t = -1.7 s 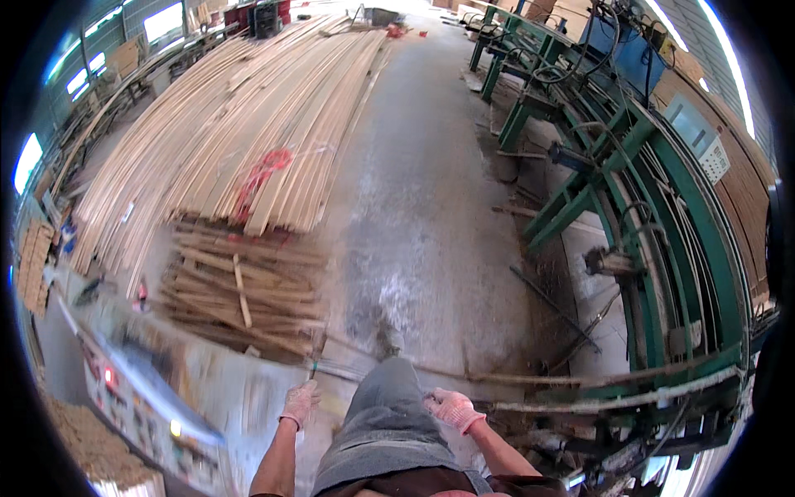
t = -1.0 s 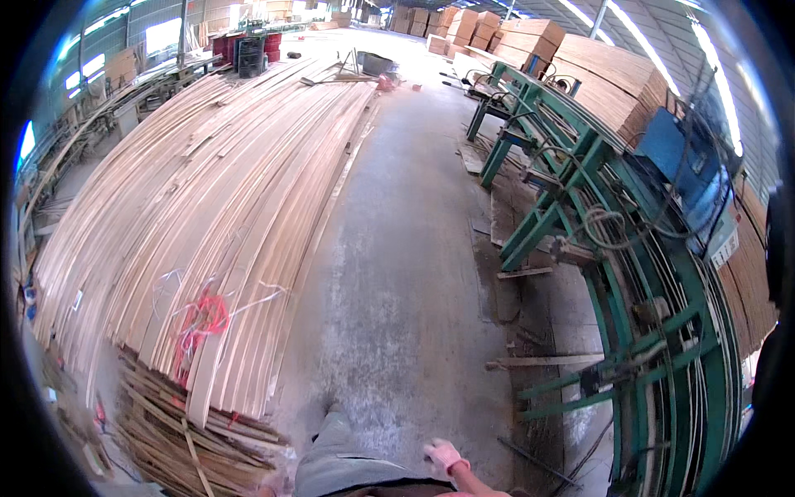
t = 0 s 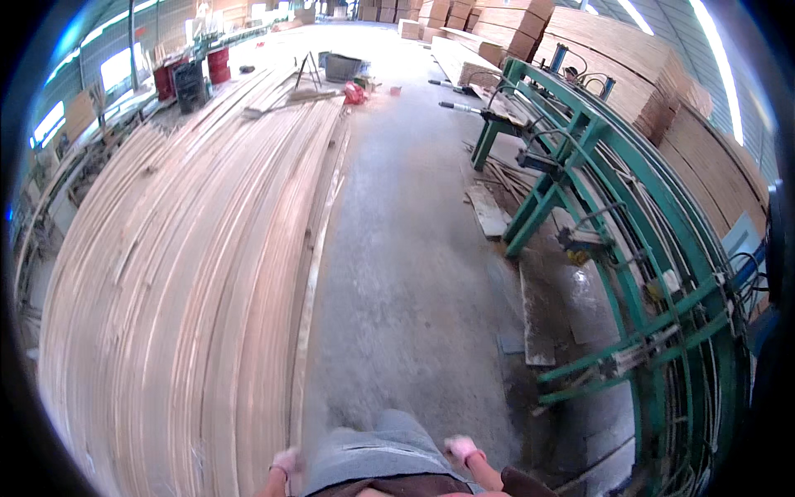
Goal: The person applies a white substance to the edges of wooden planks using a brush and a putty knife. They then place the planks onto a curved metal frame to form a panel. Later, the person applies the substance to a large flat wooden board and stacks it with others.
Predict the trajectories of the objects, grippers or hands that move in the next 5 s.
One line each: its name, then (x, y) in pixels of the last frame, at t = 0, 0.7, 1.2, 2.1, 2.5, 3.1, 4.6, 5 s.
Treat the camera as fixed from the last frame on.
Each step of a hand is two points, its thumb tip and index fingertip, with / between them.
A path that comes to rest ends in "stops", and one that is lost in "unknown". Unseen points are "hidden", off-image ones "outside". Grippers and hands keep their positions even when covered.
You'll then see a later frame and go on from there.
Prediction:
left hand: (305, 453)/(301, 457) (312, 256)/(311, 264) (328, 126)/(329, 129) (371, 78)/(372, 81) (390, 92)/(388, 94) (429, 66)/(429, 68) (486, 67)/(487, 70) (490, 71)/(490, 75)
right hand: (451, 450)/(452, 449) (393, 157)/(394, 162) (399, 88)/(400, 91) (423, 69)/(425, 71) (439, 74)/(441, 78) (467, 96)/(467, 98) (502, 86)/(503, 87) (493, 71)/(491, 72)

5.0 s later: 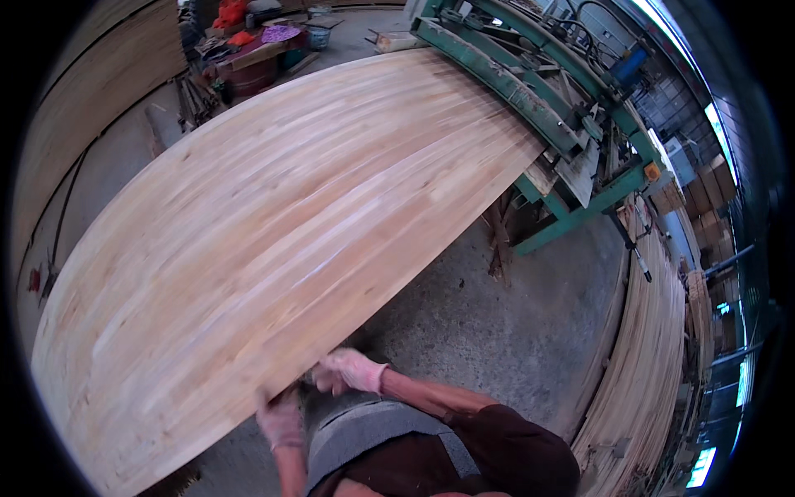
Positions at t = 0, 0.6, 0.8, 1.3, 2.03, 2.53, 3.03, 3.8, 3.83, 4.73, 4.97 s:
large glued wooden panel: (248, 236) (136, 321) (155, 334) (192, 288) (326, 190) (347, 162) (335, 163) (357, 159) (358, 157) (286, 195) (247, 218)
left hand: (255, 392)/(267, 378) (314, 333)/(323, 322) (384, 276)/(388, 271) (380, 256)/(382, 250) (459, 207)/(452, 210) (444, 216)/(432, 227) (434, 216)/(427, 219) (441, 209)/(431, 216) (443, 208)/(433, 215) (422, 170)/(418, 175) (418, 169)/(416, 176)
right hand: (322, 360)/(320, 368) (438, 211)/(425, 215) (456, 228)/(444, 231) (489, 179)/(479, 188) (500, 173)/(489, 184) (487, 187)/(485, 200) (473, 176)/(466, 187) (482, 176)/(489, 184) (483, 176)/(490, 184) (460, 148)/(459, 152) (454, 147)/(459, 156)

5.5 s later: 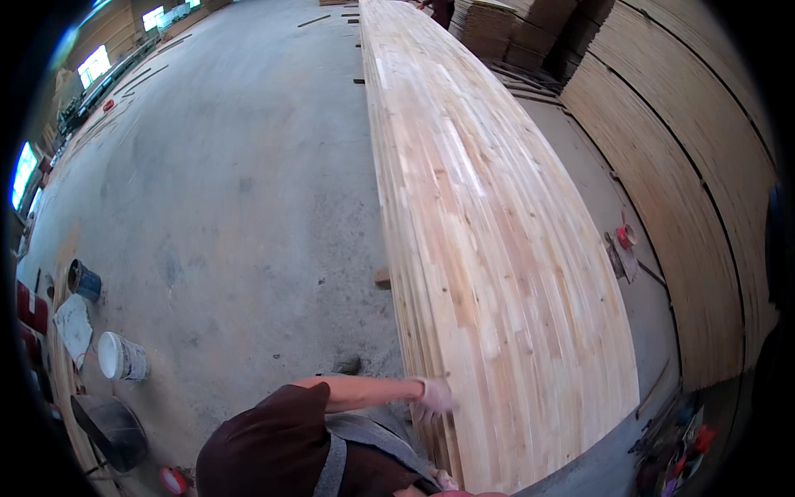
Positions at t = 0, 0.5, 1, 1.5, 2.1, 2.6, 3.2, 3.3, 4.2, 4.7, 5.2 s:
large glued wooden panel: (472, 174) (524, 231) stops
left hand: (462, 415)/(454, 415) (369, 296)/(364, 313) (318, 242)/(322, 257) (322, 250)/(316, 264) (318, 370)/(314, 368) (327, 426)/(327, 418) (312, 445)/(313, 443) (314, 433)/(305, 427) outside outside outside
right hand: (456, 466)/(439, 465) (427, 349)/(410, 357) (447, 320)/(422, 316) (305, 401)/(297, 399) (230, 443)/(233, 439) (253, 481)/(254, 474) outside outside outside outside outside

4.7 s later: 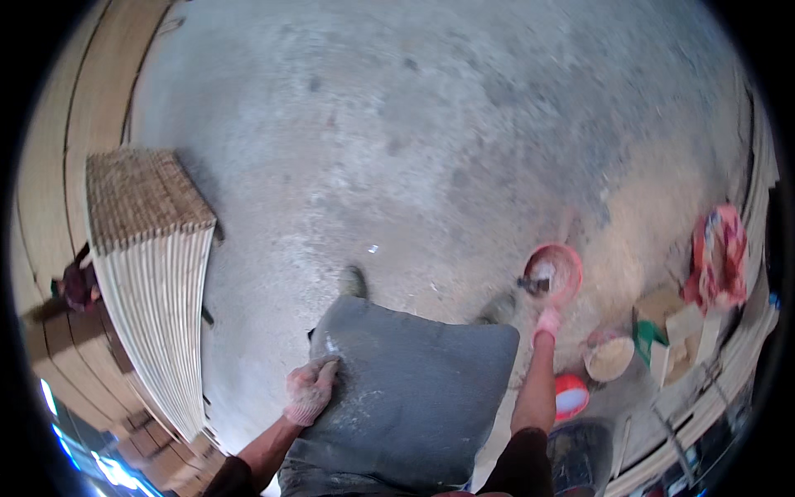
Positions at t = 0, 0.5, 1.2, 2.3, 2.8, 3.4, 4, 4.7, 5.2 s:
red plastic putty scoop: (553, 272) (284, 373) (71, 253) (64, 253) (73, 267) (75, 266) (71, 244) (69, 219) (69, 217)
black-handled putty knife: (533, 285) (352, 379) (101, 212) (68, 210) (78, 238) stops
left hand: (331, 364)/(333, 362) (236, 414)/(221, 369) (70, 282)/(83, 290) (71, 246)/(78, 242) (77, 255)/(82, 252) (76, 251)/(80, 246) (73, 222)/(76, 215) (71, 197)/(74, 187) (74, 199)/(78, 189)
right hand: (545, 304)/(542, 303) (339, 350)/(366, 333) (89, 231)/(87, 204) (59, 203)/(66, 207) (76, 231)/(77, 235) (75, 234)/(79, 238) stops

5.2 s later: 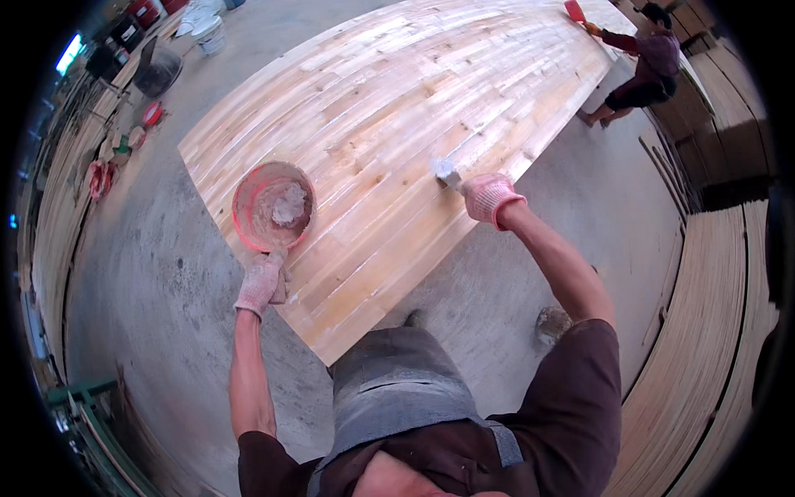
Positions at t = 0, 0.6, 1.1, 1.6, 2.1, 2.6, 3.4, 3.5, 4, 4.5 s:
red plastic putty scoop: (275, 209) (282, 209) (522, 165) (570, 140) (550, 92) (502, 77) (504, 77) (506, 75) (510, 77) (499, 88)
black-handled putty knife: (455, 181) (464, 169) (566, 174) (590, 150) (599, 103) (582, 84) (583, 79) (585, 83) (582, 61) (579, 64)
left hand: (280, 248)/(284, 268) (298, 247)/(299, 266) (515, 212)/(503, 211) (568, 169)/(553, 163) (554, 117)/(548, 127) (523, 99)/(520, 113) (526, 98)/(526, 113) (527, 97)/(529, 112) (531, 100)/(533, 113) (529, 111)/(527, 120)
right hand: (474, 188)/(469, 185) (486, 176)/(483, 176) (579, 186)/(572, 175) (597, 155)/(591, 149) (613, 106)/(599, 106) (591, 94)/(585, 85) (594, 85)/(584, 80) (597, 90)/(588, 87) (591, 62)/(586, 63) (586, 63)/(582, 66)

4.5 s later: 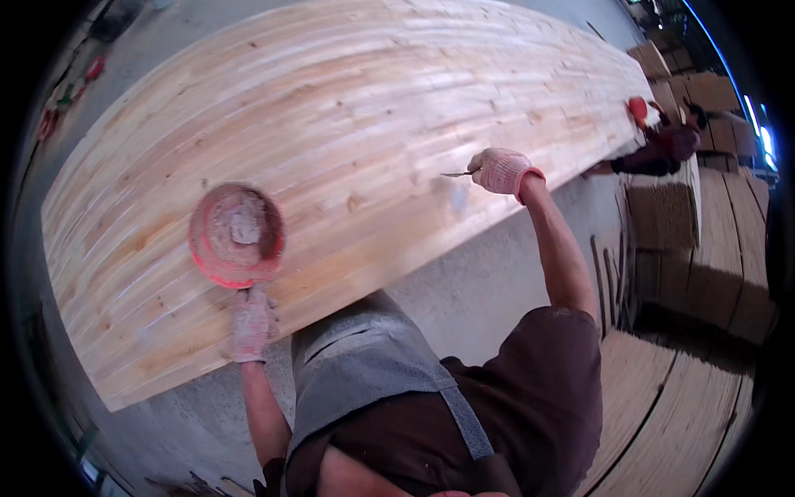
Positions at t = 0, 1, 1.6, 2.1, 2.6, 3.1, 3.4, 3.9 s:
red plastic putty scoop: (236, 235) (190, 336) (160, 351) (164, 365) (167, 369) (155, 384) (150, 383) hidden
black-handled putty knife: (463, 174) (417, 181) (211, 187) (218, 180) (187, 148) (215, 129) (208, 141) (150, 176)
left hand: (262, 287)/(266, 291) (238, 360)/(246, 356) (197, 379)/(200, 379) (197, 392)/(201, 393) (200, 390)/(204, 388) (189, 395)/(196, 393) (186, 403)/(197, 401) (179, 392)/(185, 395)
right hand: (478, 179)/(473, 175) (439, 191)/(429, 179) (232, 192)/(234, 187) (224, 179)/(229, 172) (194, 146)/(200, 141) (221, 121)/(230, 121) (222, 139)/(226, 144) (162, 179)/(169, 179)

